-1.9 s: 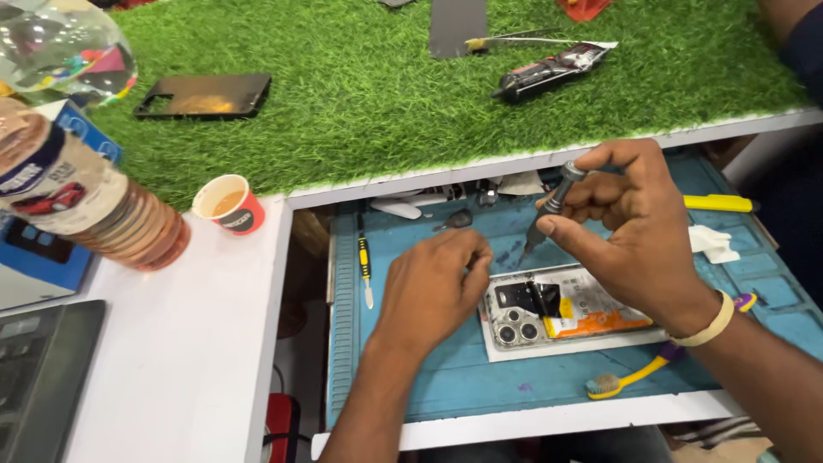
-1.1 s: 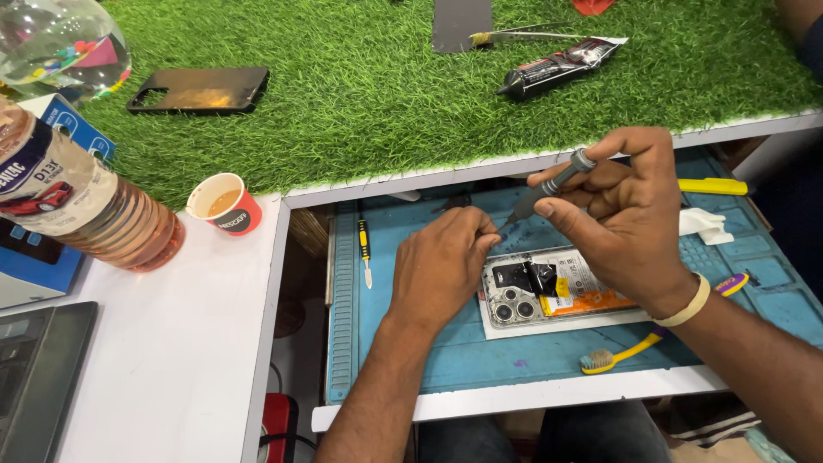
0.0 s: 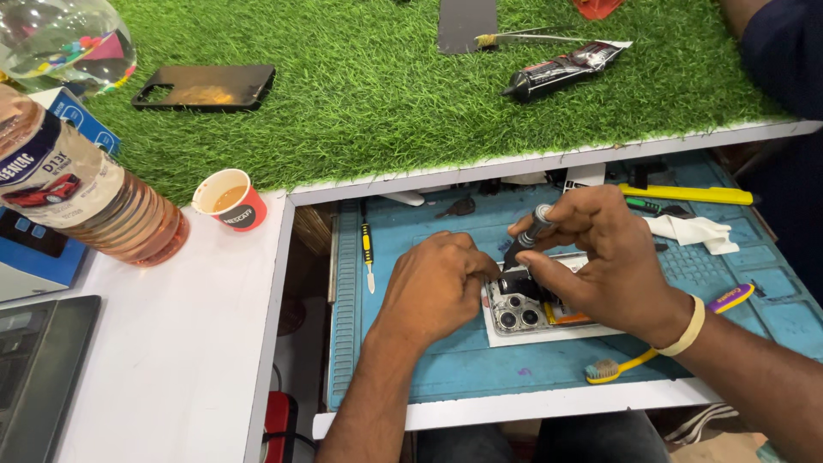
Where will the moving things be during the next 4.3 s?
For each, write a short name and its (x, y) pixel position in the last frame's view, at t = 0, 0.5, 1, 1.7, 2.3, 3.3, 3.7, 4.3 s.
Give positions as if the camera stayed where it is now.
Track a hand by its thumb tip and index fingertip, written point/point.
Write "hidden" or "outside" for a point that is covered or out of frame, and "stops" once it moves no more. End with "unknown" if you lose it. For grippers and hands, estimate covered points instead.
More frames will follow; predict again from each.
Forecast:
gray precision screwdriver: (526, 238) (503, 248) (514, 243) (484, 277) (506, 303) (481, 262) (480, 257) (472, 257)
left hand: (471, 276)/(497, 277) (466, 270)/(483, 274) (467, 258)/(482, 261) (449, 295)/(461, 294) (467, 292)/(481, 288) (458, 240)/(458, 239) (440, 235)/(441, 232) (438, 232)/(437, 232)
right hand: (527, 261)/(554, 214) (514, 264)/(529, 226) (513, 264)/(533, 216) (486, 300)/(506, 249) (501, 320)/(529, 263) (491, 276)/(505, 237) (484, 274)/(501, 230) (475, 272)/(490, 230)

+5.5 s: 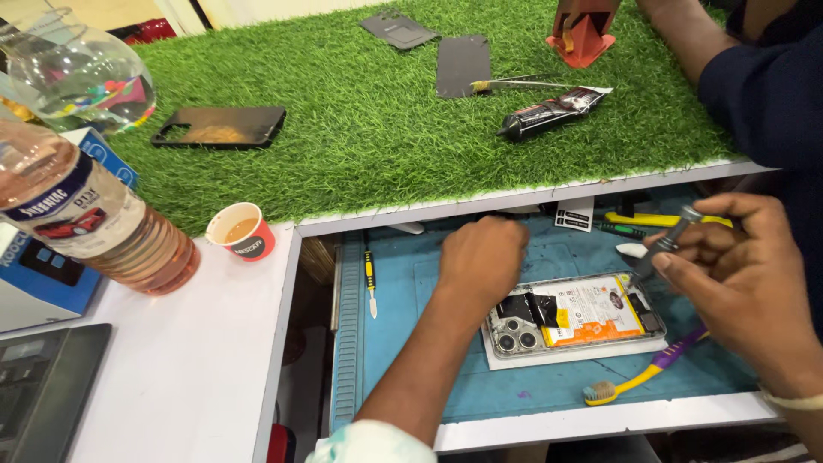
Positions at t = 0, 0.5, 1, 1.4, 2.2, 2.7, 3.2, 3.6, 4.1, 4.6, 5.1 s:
gray precision screwdriver: (665, 244) (754, 233) (808, 249) (707, 243) (640, 247) (643, 276) (612, 297) (592, 307) (597, 305) (603, 292) (607, 283)
left hand: (510, 251)/(512, 253) (599, 208)/(606, 204) (632, 231)/(619, 226) (588, 284)/(581, 279) (573, 284)/(556, 280) (561, 316)/(568, 303) (541, 342)/(560, 319) (541, 351)/(556, 328) (543, 355)/(559, 331) (530, 332)/(542, 294) (502, 314)/(513, 286)
right hand: (663, 257)/(703, 210) (751, 248)/(808, 197) (806, 261)/outside (707, 263)/(774, 202) (623, 265)/(694, 218) (636, 303)/(701, 257) (609, 325)/(655, 281) (593, 333)/(626, 289) (601, 324)/(631, 277) (590, 317)/(630, 262) (615, 304)/(650, 255)

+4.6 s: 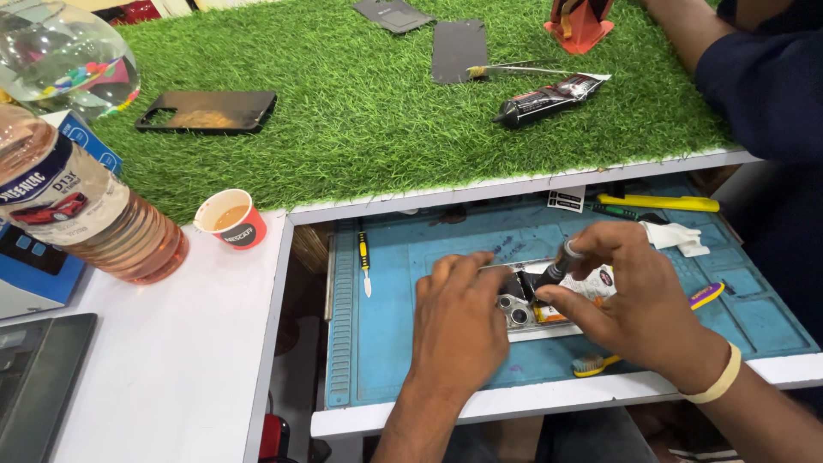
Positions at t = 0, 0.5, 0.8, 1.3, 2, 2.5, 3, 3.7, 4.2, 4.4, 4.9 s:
gray precision screwdriver: (556, 271) (560, 263) (552, 263) (552, 269) (552, 271) (551, 270) (538, 268) (533, 261) (527, 257) (532, 260) (523, 253)
left hand: (492, 310)/(504, 274) (466, 293)/(478, 267) (465, 291)/(478, 266) (467, 294)/(480, 267) (466, 294)/(477, 268) (466, 293)/(479, 267) (465, 295)/(475, 269) (451, 295)/(452, 268) (448, 304)/(455, 260) (453, 299)/(461, 255) (493, 340)/(470, 239)
right hand: (545, 295)/(579, 243) (568, 283)/(596, 236) (562, 286)/(588, 239) (561, 290)/(586, 248) (558, 292)/(586, 252) (544, 288)/(579, 242) (543, 291)/(565, 250) (524, 284)/(554, 229) (523, 282)/(550, 227) (514, 281)/(551, 222) (517, 283)/(544, 223)

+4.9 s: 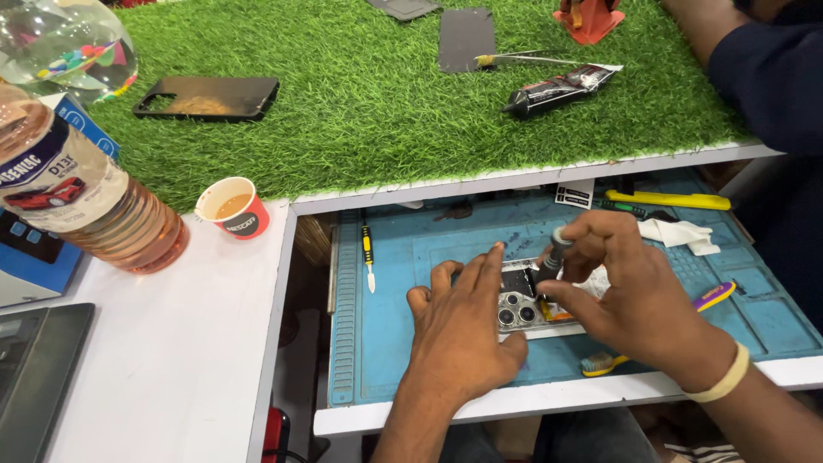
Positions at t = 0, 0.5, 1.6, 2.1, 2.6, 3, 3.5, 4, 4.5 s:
gray precision screwdriver: (552, 260) (570, 276) (731, 214) (744, 219) (768, 267) (786, 310) outside outside outside
opened smartphone with white backing pad: (559, 296) (569, 302) (496, 300) (475, 244) (549, 302) (567, 330) (553, 343) stops
left hand: (517, 348)/(493, 244) (538, 362)/(500, 250) (493, 326)/(478, 246) (484, 282)/(456, 207) (584, 349)/(553, 256) (620, 412)/(581, 292) (624, 259)/(631, 258) (640, 222)/(637, 220) (599, 230)/(584, 221)
right hand: (544, 290)/(576, 230) (552, 300)/(600, 244) (741, 233)/(713, 190) (721, 231)/(715, 210) (741, 274)/(746, 258) (769, 316)/(772, 289) outside outside outside

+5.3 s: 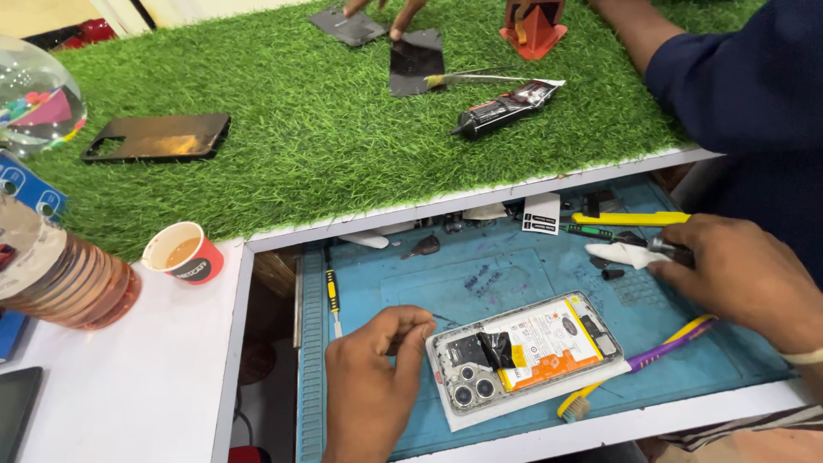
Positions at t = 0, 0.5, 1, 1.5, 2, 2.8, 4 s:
gray precision screwdriver: (671, 250) (576, 230) (724, 159) (716, 162) (622, 247) (633, 206) (605, 211)
white wiping cloth: (626, 255) (526, 252) (511, 247) stops
small black phone component: (628, 237) (628, 237) (628, 237) (628, 237) (591, 245) (598, 232) (548, 239)
left hand: (426, 324)/(425, 313) (415, 343)/(405, 307) (419, 335)/(406, 299) (426, 334)/(410, 307) (414, 328)/(404, 328) (410, 328)/(401, 325) (421, 328)/(406, 299)
right hand: (660, 264)/(669, 238) (561, 244)/(558, 211) (711, 176)/(731, 126) (699, 178)/(703, 159) (624, 260)/(598, 226) (612, 228)/(611, 237) (609, 223)/(586, 188)

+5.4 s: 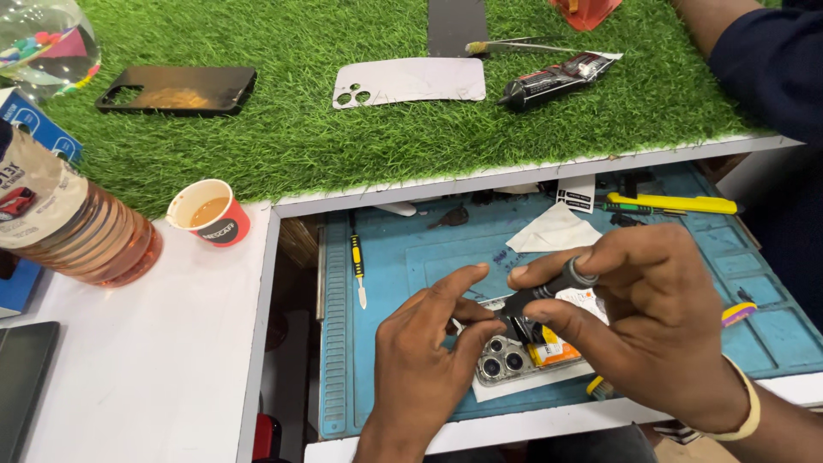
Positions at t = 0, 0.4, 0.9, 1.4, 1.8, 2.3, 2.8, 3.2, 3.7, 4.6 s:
gray precision screwdriver: (540, 292) (539, 283) (537, 279) (563, 292) (597, 291) (605, 315) (598, 320) (576, 337) (555, 323) (571, 301)
left hand: (505, 326)/(485, 267) (501, 320)/(482, 260) (497, 315)/(481, 260) (516, 322)/(504, 267) (539, 329)/(519, 270) (466, 269)/(465, 249) (469, 271)/(465, 250) (457, 276)/(454, 258) (466, 279)/(468, 271) (473, 266)/(473, 260)
right hand: (545, 313)/(592, 260) (541, 305)/(591, 252) (536, 302)/(591, 251) (557, 325)/(624, 269) (584, 318)/(665, 262) (595, 343)/(659, 284) (590, 350)/(647, 293) (571, 370)/(610, 319) (551, 357)/(584, 309) (549, 328)/(589, 275)

